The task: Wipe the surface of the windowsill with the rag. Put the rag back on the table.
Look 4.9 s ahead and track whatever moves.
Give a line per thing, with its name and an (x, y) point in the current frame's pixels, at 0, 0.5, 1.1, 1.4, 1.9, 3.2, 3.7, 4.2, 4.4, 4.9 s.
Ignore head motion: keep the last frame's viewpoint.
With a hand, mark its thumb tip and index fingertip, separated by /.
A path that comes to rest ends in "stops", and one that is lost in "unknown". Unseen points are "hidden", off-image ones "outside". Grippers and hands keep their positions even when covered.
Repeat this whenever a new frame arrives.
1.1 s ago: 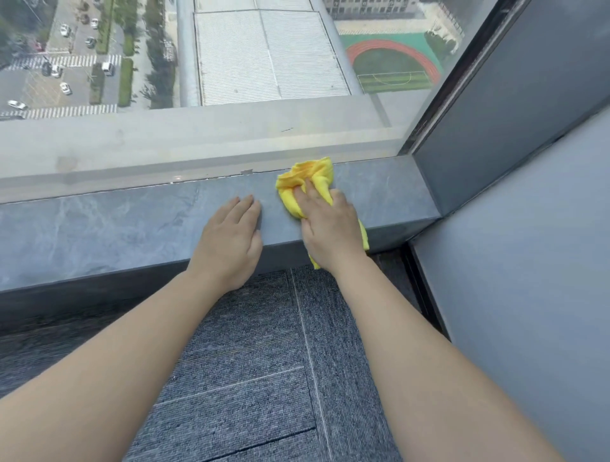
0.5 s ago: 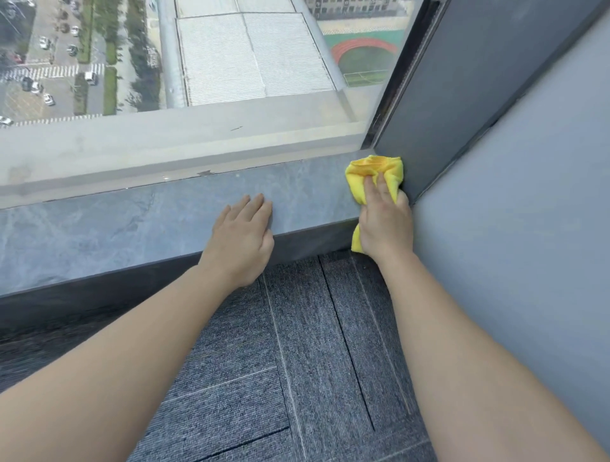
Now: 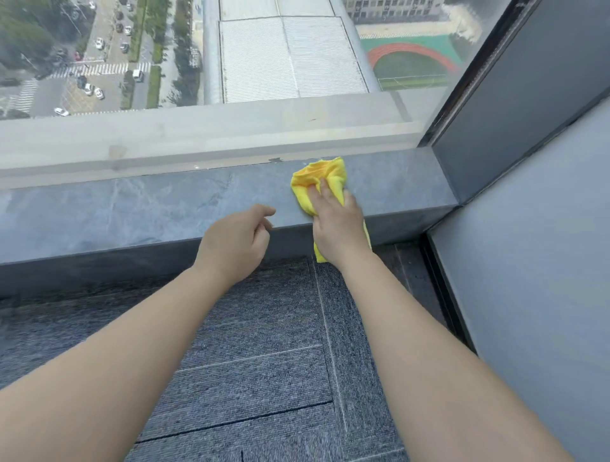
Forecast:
yellow rag: (320, 191) (205, 242) hidden hidden hidden hidden hidden hidden hidden hidden
left hand: (261, 220)/(272, 206) (130, 219)/(150, 210) unknown
right hand: (319, 213)/(310, 180) (208, 229)/(188, 221) unknown

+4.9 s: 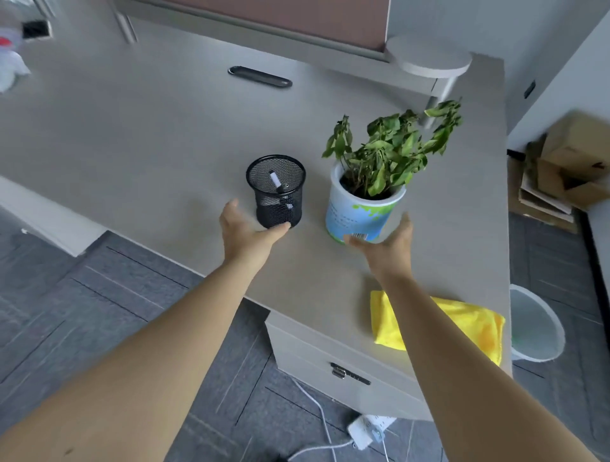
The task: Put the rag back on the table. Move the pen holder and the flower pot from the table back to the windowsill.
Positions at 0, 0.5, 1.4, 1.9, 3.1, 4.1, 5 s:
black mesh pen holder: (276, 191) (280, 190) (504, 277) outside hidden hidden outside
blue flower pot with green plant: (363, 202) (360, 198) outside hidden hidden hidden hidden
left hand: (284, 222)/(237, 199) (298, 215)/(278, 182) (555, 339)/(485, 248) outside unknown
right hand: (343, 235)/(403, 211) (334, 218)/(376, 190) outside unknown

